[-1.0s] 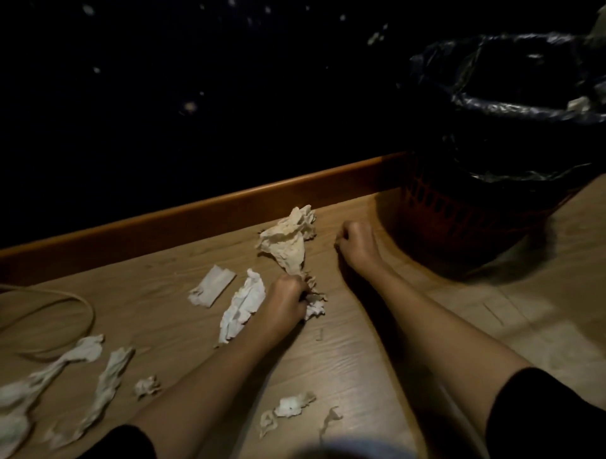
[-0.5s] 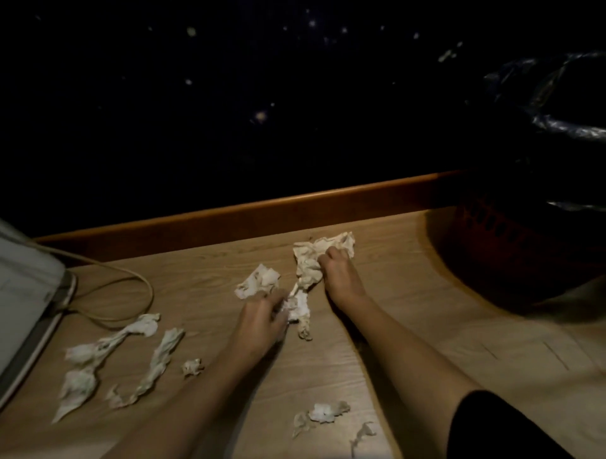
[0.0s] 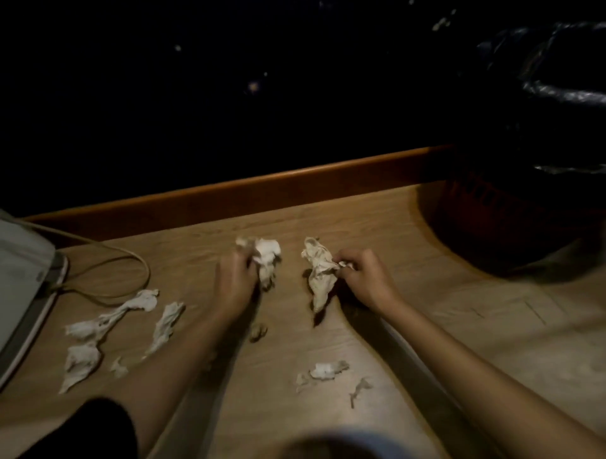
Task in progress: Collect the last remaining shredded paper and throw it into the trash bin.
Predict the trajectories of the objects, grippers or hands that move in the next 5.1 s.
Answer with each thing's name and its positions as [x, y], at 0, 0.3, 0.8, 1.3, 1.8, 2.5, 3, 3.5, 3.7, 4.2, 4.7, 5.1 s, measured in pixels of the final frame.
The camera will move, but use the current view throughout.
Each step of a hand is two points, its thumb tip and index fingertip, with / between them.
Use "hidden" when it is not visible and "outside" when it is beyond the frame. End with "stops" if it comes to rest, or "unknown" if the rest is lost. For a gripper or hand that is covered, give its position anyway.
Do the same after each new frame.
large crumpled beige tissue: [321, 272] [308, 356] [310, 289] [305, 268] [347, 381] [453, 153] [599, 89] outside stops
crumpled white tissue: [266, 256] [266, 251] [270, 296] [286, 340] [316, 332] [434, 139] [576, 84] [555, 80] stops
twisted tissue strip: [165, 326] [165, 326] [165, 326] [165, 326] [165, 326] [165, 326] [165, 326] [165, 326] [165, 326] [165, 326] [143, 360] [136, 367]
long knotted tissue: [98, 327] [98, 327] [98, 327] [98, 327] [98, 327] [98, 327] [98, 327] [98, 327] [98, 327] [98, 327] [97, 325] [132, 318]
left hand: [251, 260]/[260, 252] [250, 254]/[256, 251] [251, 298]/[259, 295] [262, 358]/[274, 350] [291, 344]/[302, 342] [417, 152]/[421, 155] outside [357, 169]/[371, 170] [246, 247]/[261, 247] [148, 370]/[132, 326] [119, 377]/[123, 376] [100, 389]/[101, 389]
right hand: [340, 266]/[327, 260] [310, 366]/[294, 342] [324, 286]/[316, 286] [324, 282]/[313, 276] [356, 405]/[347, 370] [477, 156]/[475, 150] outside [445, 155]/[431, 151] [312, 251]/[305, 248] [181, 360]/[176, 361] [131, 307]/[124, 305] [150, 324]/[153, 326]

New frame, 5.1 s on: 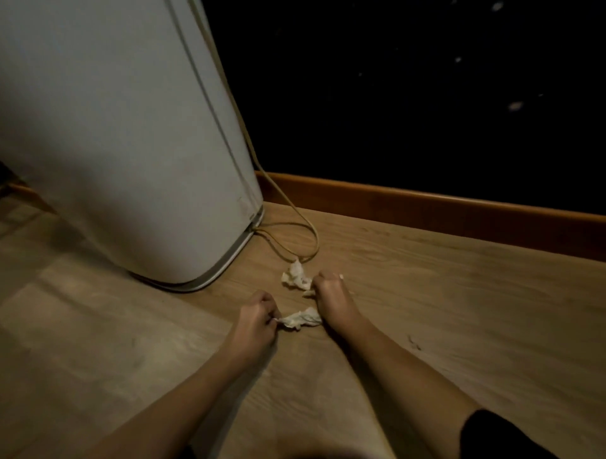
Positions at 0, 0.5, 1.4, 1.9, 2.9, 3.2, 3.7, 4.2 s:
twisted tissue strip: [301, 319] [461, 369] [466, 290] [425, 315] [532, 374] [580, 382] [605, 376] outside
long knotted tissue: [298, 277] [483, 291] [544, 329] [453, 320] outside outside outside outside
left hand: [271, 321]/[273, 322] [420, 356]/[426, 359] [435, 270]/[444, 272] [397, 296]/[406, 301] [493, 337]/[512, 348] [538, 341]/[566, 354] [555, 334]/[582, 348] outside
right hand: [314, 290]/[315, 292] [522, 302]/[516, 291] [550, 351]/[540, 339] [470, 364]/[463, 351] outside outside outside outside

